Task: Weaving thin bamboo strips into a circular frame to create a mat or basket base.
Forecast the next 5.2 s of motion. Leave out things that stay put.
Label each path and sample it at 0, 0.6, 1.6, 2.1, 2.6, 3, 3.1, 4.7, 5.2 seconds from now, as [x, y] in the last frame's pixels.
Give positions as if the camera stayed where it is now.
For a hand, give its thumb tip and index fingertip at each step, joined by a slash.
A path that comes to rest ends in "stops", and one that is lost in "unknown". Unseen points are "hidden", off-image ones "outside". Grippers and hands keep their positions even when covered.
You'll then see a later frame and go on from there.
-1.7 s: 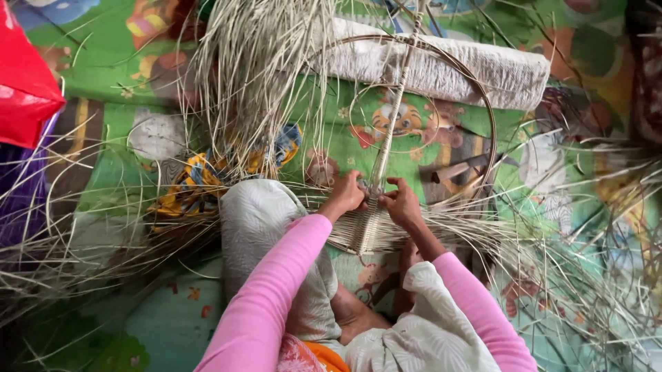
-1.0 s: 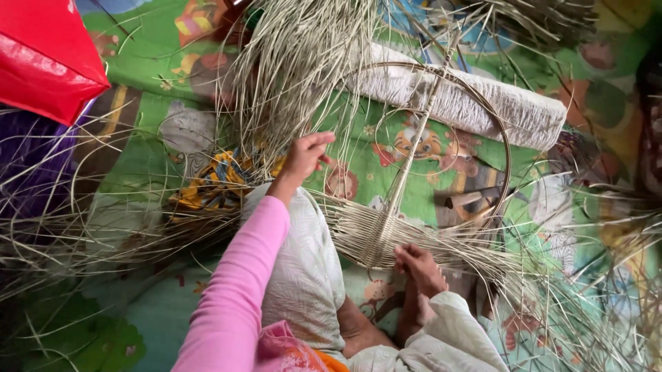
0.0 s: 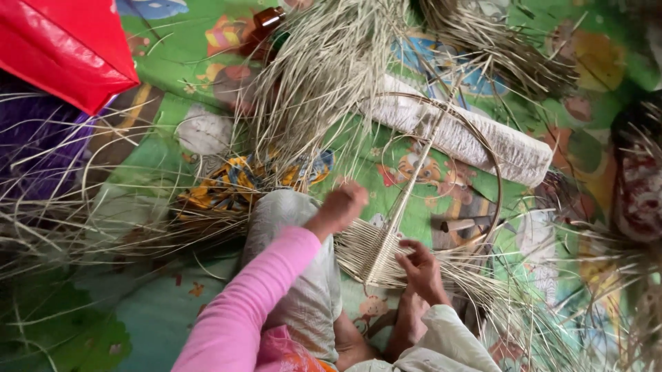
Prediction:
thin pale bamboo strip: [357, 170] [359, 192] [425, 217] [399, 204] [420, 213] [462, 231] [457, 230] [450, 255] [399, 232]
left hand: [366, 203]/[363, 203] [213, 138]/[217, 142] [394, 210]/[400, 210] [181, 81]/[185, 72] [252, 76]/[255, 76] [439, 231]/[435, 232] [426, 219]/[421, 224] [363, 185]/[364, 186] [387, 212]/[388, 210]
right hand: [396, 259]/[399, 246] [489, 246]/[491, 246] [454, 235]/[450, 238] [537, 289]/[533, 290] [542, 273]/[544, 274] [496, 238]/[489, 235] [511, 244]/[504, 242] [626, 294]/[635, 298] [411, 236]/[411, 241]

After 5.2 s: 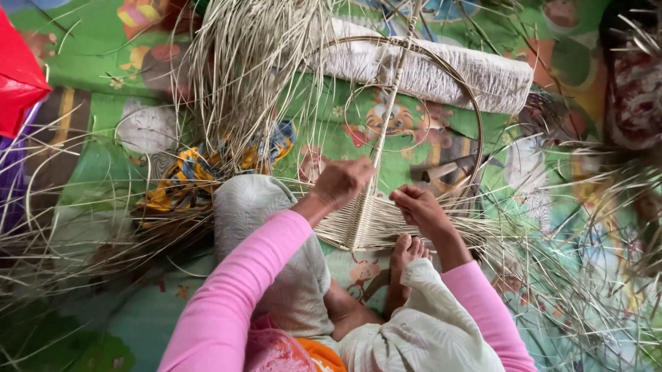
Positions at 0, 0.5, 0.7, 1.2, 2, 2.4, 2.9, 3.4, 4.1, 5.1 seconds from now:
thin pale bamboo strip: [382, 190] [375, 199] [376, 200] [373, 197] [371, 200] [369, 202] [368, 199] [367, 202] [360, 204] [356, 201]
left hand: [366, 172]/[367, 170] [367, 187]/[359, 180] [369, 190]/[367, 185] [370, 193]/[364, 195] [359, 196]/[359, 197] [362, 200]/[359, 194] [363, 200]/[359, 201] [354, 195]/[351, 192] [333, 190]/[337, 191] [319, 188]/[321, 183]
right hand: [395, 193]/[396, 198] [386, 202]/[384, 199] [384, 202]/[381, 198] [376, 203]/[374, 199] [382, 200]/[383, 204] [375, 203]/[377, 206] [369, 203]/[372, 204] [377, 203]/[380, 201] [379, 208]/[379, 210] [375, 207]/[375, 205]

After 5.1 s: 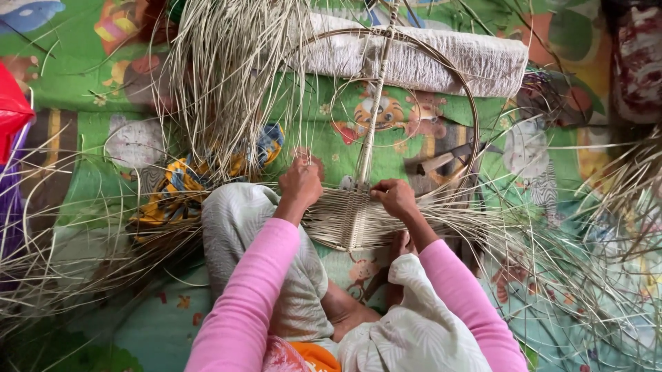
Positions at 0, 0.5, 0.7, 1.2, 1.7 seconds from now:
thin pale bamboo strip: [352, 190] [368, 187] [369, 189] [361, 188] [357, 189]
left hand: [311, 181]/[313, 175] [358, 187]/[365, 186] [361, 187]/[362, 189] [349, 188]/[358, 183] [343, 179]/[352, 171]
right hand: [372, 195]/[372, 192] [371, 194]/[370, 189] [371, 195]/[371, 190] [363, 194]/[369, 174] [364, 193]/[370, 173]

